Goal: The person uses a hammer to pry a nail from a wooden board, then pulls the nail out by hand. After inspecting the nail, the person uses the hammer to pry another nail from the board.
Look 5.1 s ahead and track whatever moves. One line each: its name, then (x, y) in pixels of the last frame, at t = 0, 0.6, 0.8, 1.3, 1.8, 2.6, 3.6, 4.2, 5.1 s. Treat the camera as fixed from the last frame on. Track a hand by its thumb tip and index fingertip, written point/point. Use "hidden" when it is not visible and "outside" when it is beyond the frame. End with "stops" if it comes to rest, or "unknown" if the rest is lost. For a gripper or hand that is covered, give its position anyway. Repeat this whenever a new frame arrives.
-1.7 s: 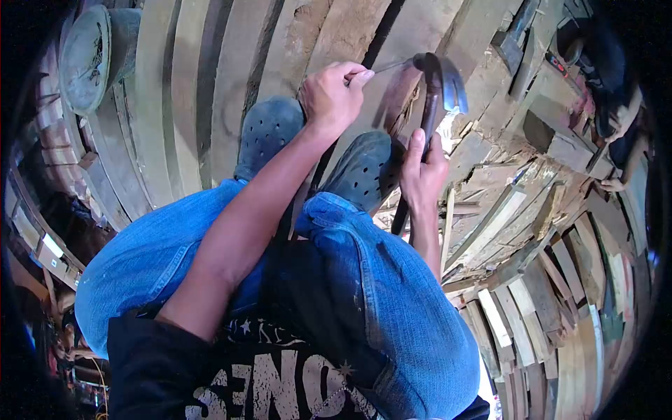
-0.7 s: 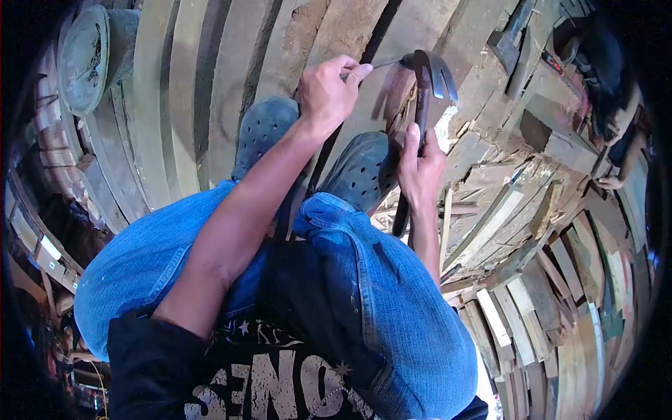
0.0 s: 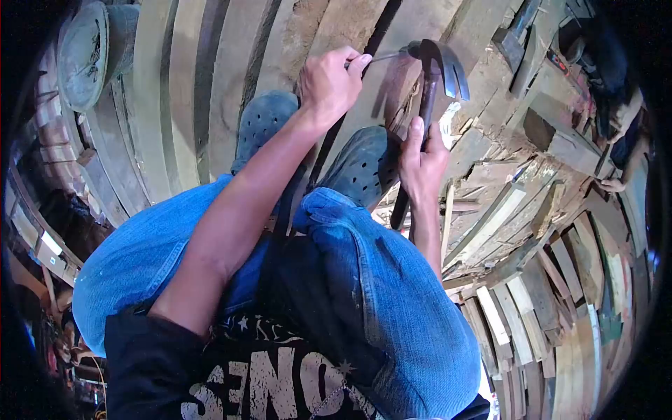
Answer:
left hand: (365, 57)/(356, 60) (367, 47)/(356, 55) (366, 49)/(353, 59) (362, 46)/(350, 64) (361, 40)/(345, 57) (361, 34)/(347, 58) (367, 45)/(348, 59) (370, 52)/(349, 57) (373, 61)/(353, 58)

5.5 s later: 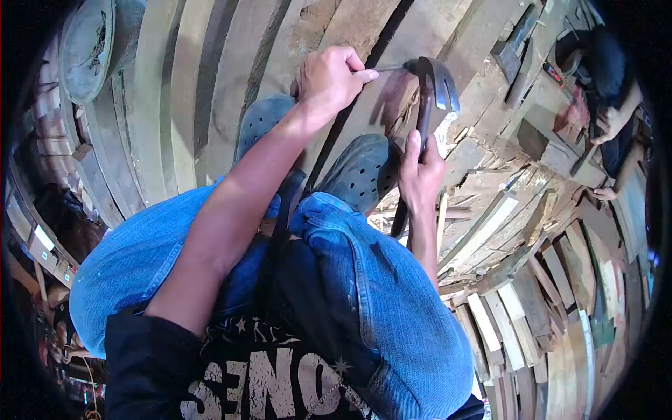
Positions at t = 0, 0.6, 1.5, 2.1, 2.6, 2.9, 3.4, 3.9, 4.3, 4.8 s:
left hand: (377, 73)/(358, 70) (373, 82)/(356, 76) (377, 84)/(358, 78) (375, 86)/(356, 78) (377, 79)/(365, 71) (377, 72)/(364, 65) (375, 65)/(362, 63) (372, 54)/(355, 64) (369, 48)/(351, 63) (368, 51)/(353, 56)

